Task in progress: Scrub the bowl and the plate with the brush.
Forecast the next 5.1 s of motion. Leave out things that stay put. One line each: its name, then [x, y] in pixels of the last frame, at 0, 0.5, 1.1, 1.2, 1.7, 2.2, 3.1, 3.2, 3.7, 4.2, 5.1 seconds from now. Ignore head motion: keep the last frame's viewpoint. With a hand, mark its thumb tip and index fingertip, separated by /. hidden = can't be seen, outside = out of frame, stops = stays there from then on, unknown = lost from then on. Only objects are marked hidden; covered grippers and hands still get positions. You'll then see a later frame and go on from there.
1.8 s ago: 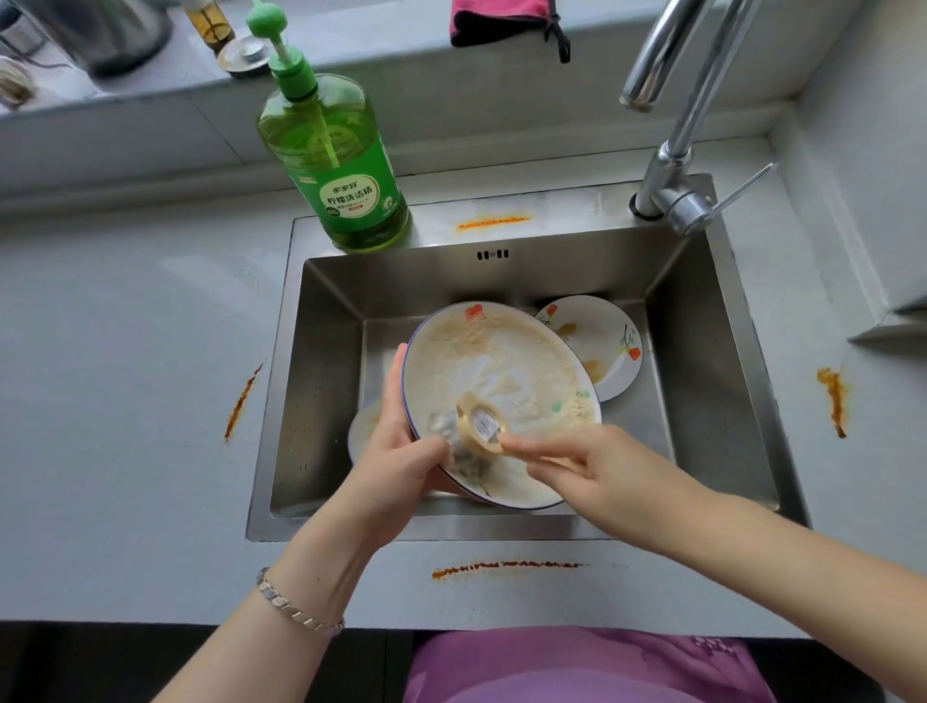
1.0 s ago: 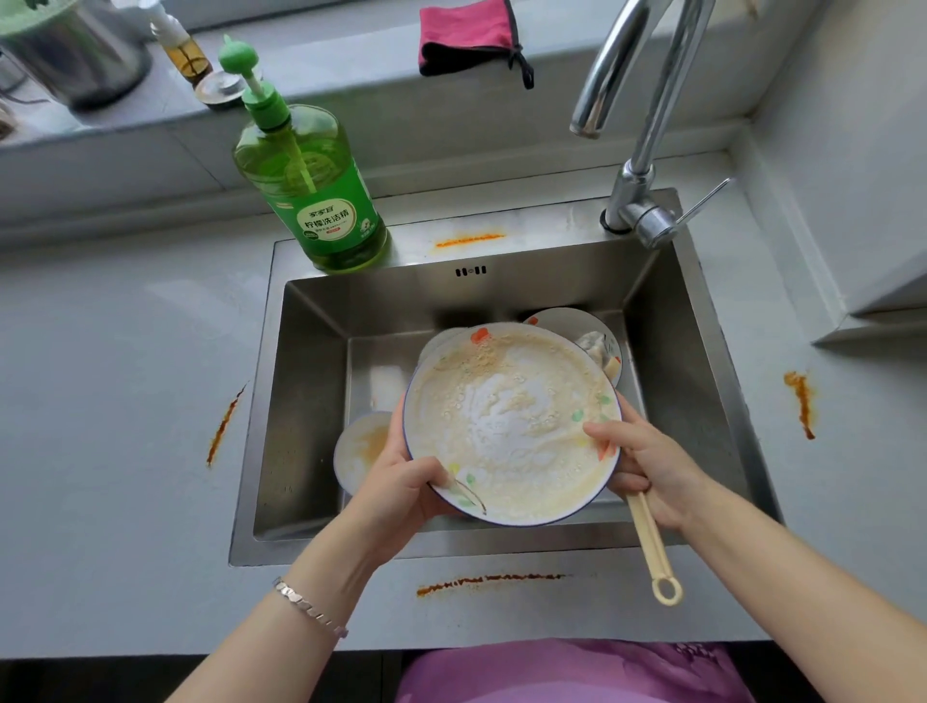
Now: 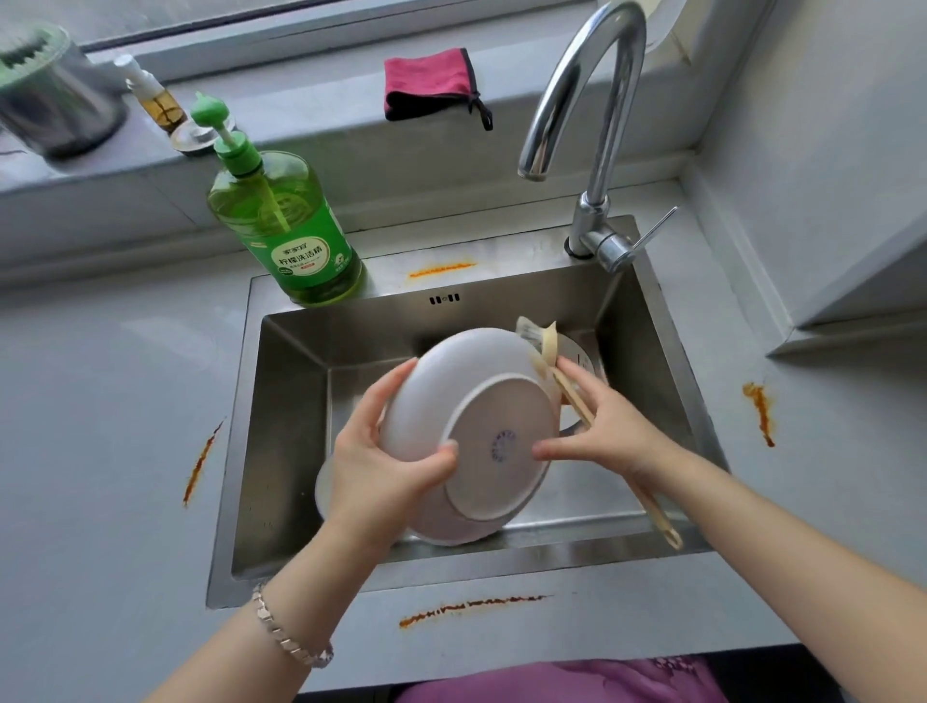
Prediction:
beige long-handled dish brush: [565, 386] [558, 378] [498, 370] [450, 396] [507, 373] [523, 354] [532, 358] [540, 353] [448, 415] [484, 378] [516, 389]
white deep dish with red flowers and blue rim: [469, 435] [479, 460] [428, 447] [423, 460] [428, 456] [425, 426] [469, 479] [456, 482] [438, 487] [430, 476] [417, 459]
left hand: [460, 449]/[423, 360] [462, 458]/[458, 352] [439, 457]/[415, 370] [441, 462]/[424, 381] [432, 454]/[404, 380] [425, 417]/[377, 358] [465, 485]/[453, 429] [450, 472]/[428, 420] [434, 472]/[422, 422] [432, 467]/[414, 413] [419, 459]/[392, 400]
right hand: [526, 449]/[538, 354] [530, 430]/[530, 350] [515, 402]/[482, 364] [483, 441]/[440, 417] [525, 402]/[498, 366] [535, 392]/[524, 348] [525, 417]/[524, 346] [554, 389]/[540, 349] [487, 446]/[442, 422] [510, 406]/[472, 380] [535, 413]/[511, 388]

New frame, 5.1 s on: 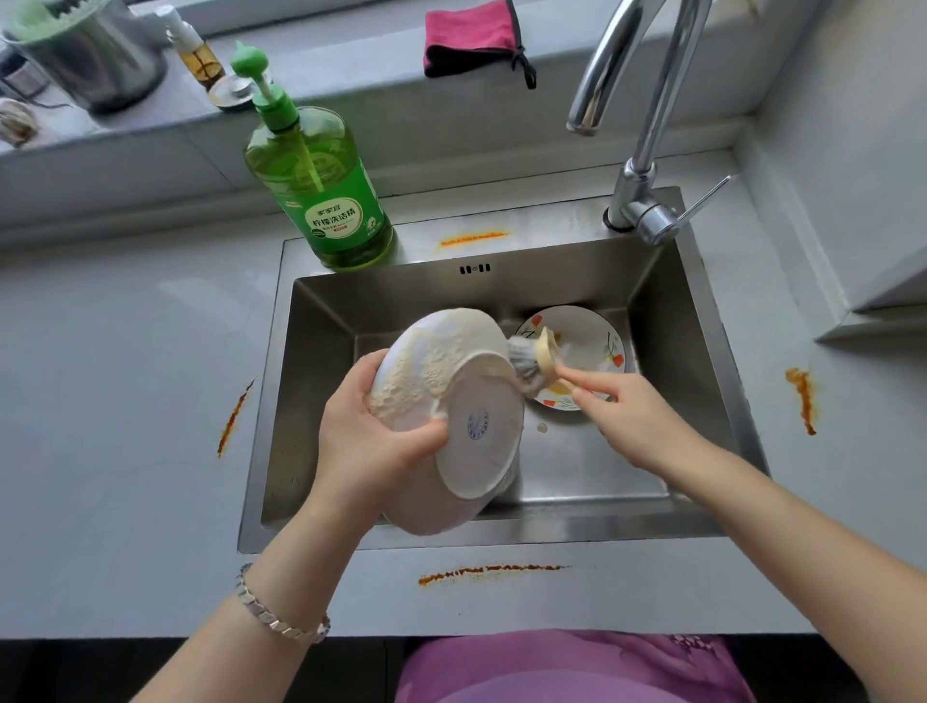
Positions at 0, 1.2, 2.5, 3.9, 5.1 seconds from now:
beige long-handled dish brush: [547, 359] [534, 361] [499, 399] [530, 364] [535, 400]
white deep dish with red flowers and blue rim: [448, 420] [410, 321] [423, 368] [469, 430] [439, 416]
left hand: [450, 420]/[425, 360] [397, 314]/[342, 280] [417, 362]/[367, 310] [462, 419]/[432, 356] [437, 408]/[404, 350]
right hand: [566, 383]/[543, 358] [549, 393]/[528, 355] [529, 437]/[495, 407] [556, 397]/[524, 358] [558, 428]/[533, 401]

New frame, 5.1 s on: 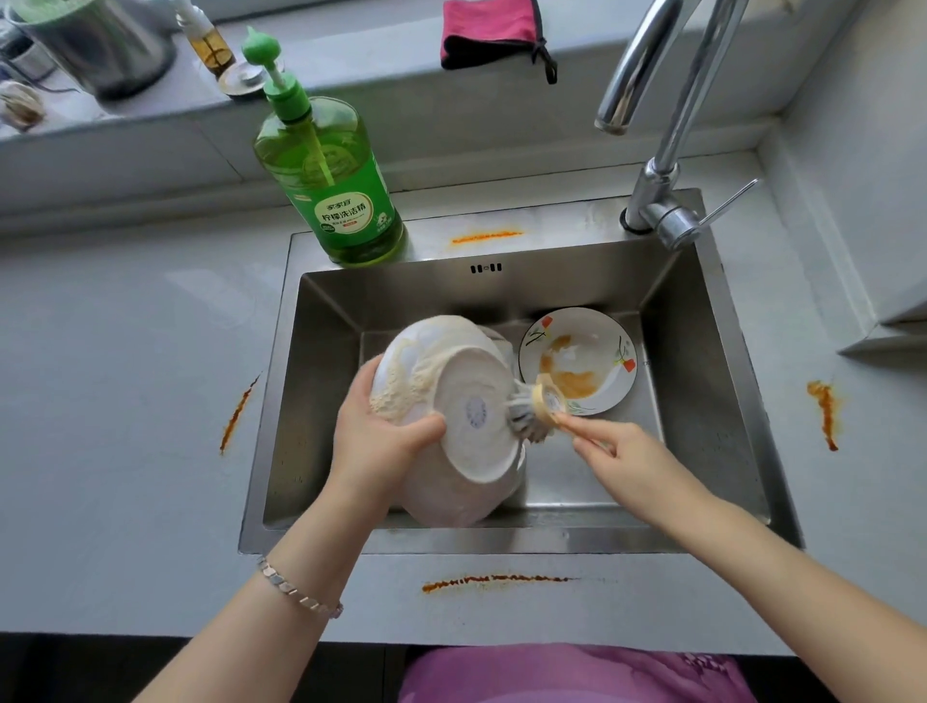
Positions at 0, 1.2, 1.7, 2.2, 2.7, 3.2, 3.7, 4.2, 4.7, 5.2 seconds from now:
beige long-handled dish brush: [547, 407] [520, 353] [525, 366] [540, 368] [651, 379] [645, 376] [665, 371] [653, 347] [557, 362] [490, 428]
white deep dish with red flowers and blue rim: [448, 420] [397, 343] [396, 361] [390, 370] stops
white plate with red flowers and blue rim: [578, 361] [578, 361] [578, 361] [578, 361] [578, 361] [579, 363] [596, 372] [570, 404] [519, 432] [513, 417]
left hand: [447, 415]/[415, 354] [393, 360]/[381, 362] [412, 384]/[411, 385] [437, 378]/[431, 358] [560, 378]/[534, 359] [564, 402]/[526, 370] [561, 406]/[544, 376] [509, 444]/[506, 397] [467, 493]/[451, 398] [471, 474]/[447, 374]
right hand: [571, 438]/[545, 409] [536, 375]/[518, 354] [540, 390]/[522, 368] [556, 392]/[538, 370] [663, 402]/[648, 379] [659, 402]/[641, 376] [675, 402]/[660, 375] [672, 383]/[647, 352] [594, 372]/[556, 353] [529, 448]/[480, 423]

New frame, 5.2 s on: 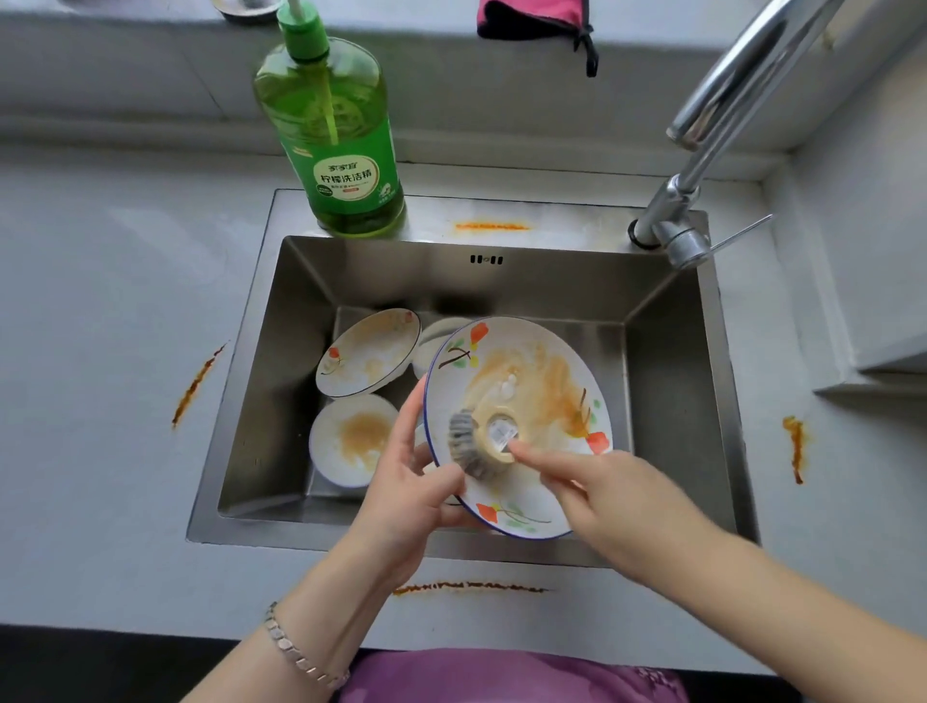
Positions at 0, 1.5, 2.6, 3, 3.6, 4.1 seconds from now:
beige long-handled dish brush: [498, 439] [485, 414] [506, 434] [548, 385] [542, 376] [509, 486]
white plate with red flowers and blue rim: [519, 428] [541, 454] [521, 424] [522, 429] [527, 444] [500, 419]
left hand: [472, 485]/[455, 374] [459, 502]/[478, 383] [462, 475]/[452, 358] [450, 480]/[452, 364] [459, 486]/[460, 375] [432, 464]/[434, 352]
right hand: [537, 464]/[488, 432] [519, 459]/[473, 417] [550, 468]/[505, 433] [578, 420]/[540, 384] [562, 416]/[525, 381] [545, 508]/[503, 497]

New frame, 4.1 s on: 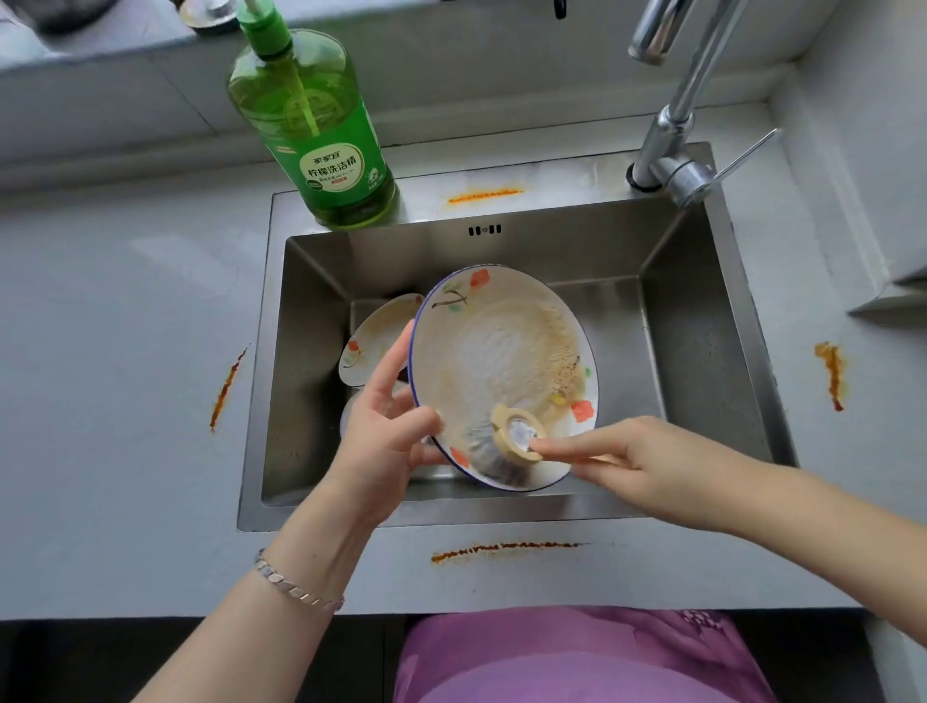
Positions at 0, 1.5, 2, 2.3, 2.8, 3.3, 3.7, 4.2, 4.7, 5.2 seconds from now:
beige long-handled dish brush: [519, 439] [592, 371] [576, 345] [475, 338] [510, 427] [657, 360] [683, 402] [691, 365] [528, 365] [531, 318]
white plate with red flowers and blue rim: [504, 377] [514, 413] [528, 401] [555, 376] [510, 374] [525, 369] [567, 365] [564, 362] [495, 402] [485, 406]
left hand: [442, 428]/[431, 321] [452, 439]/[446, 347] [460, 431]/[458, 346] [473, 429]/[480, 336] [434, 416]/[434, 323] [448, 420]/[454, 331] [521, 376]/[463, 290] [533, 418]/[607, 362] [501, 418]/[496, 304] [492, 416]/[471, 306]
right hand: [557, 457]/[512, 449] [631, 375]/[583, 363] [606, 372]/[565, 343] [511, 378]/[471, 343] [550, 455]/[502, 438] [622, 364]/[631, 310] [650, 371]/[630, 310] [627, 302]/[616, 320] [577, 399]/[539, 360] [569, 371]/[536, 329]

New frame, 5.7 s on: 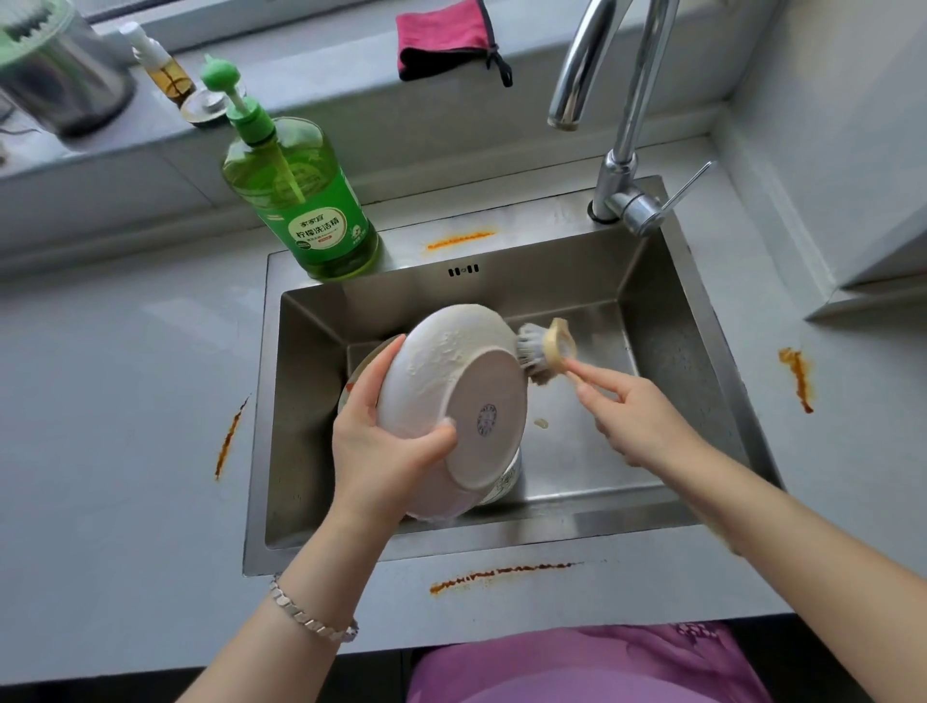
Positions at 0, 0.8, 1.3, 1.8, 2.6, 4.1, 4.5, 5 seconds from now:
beige long-handled dish brush: [558, 352] [571, 290] [494, 356] [499, 340] [550, 345] [500, 402] [519, 388] [524, 393]
white plate with red flowers and blue rim: [452, 412] [519, 410] [475, 405] [451, 409] [452, 408] [393, 324] [400, 320] [405, 349]
left hand: [458, 423]/[415, 336] [491, 432]/[480, 361] [480, 418]/[464, 341] [466, 417]/[438, 350] [460, 423]/[427, 348] [397, 313]/[314, 302] [405, 302]/[317, 285] [407, 336]/[326, 318]
right hand: [572, 380]/[560, 338] [564, 391]/[553, 277] [537, 410]/[500, 353] [530, 393]/[498, 345] [570, 373]/[546, 338] [517, 449]/[498, 402] [531, 433]/[518, 391] [536, 428]/[521, 389]

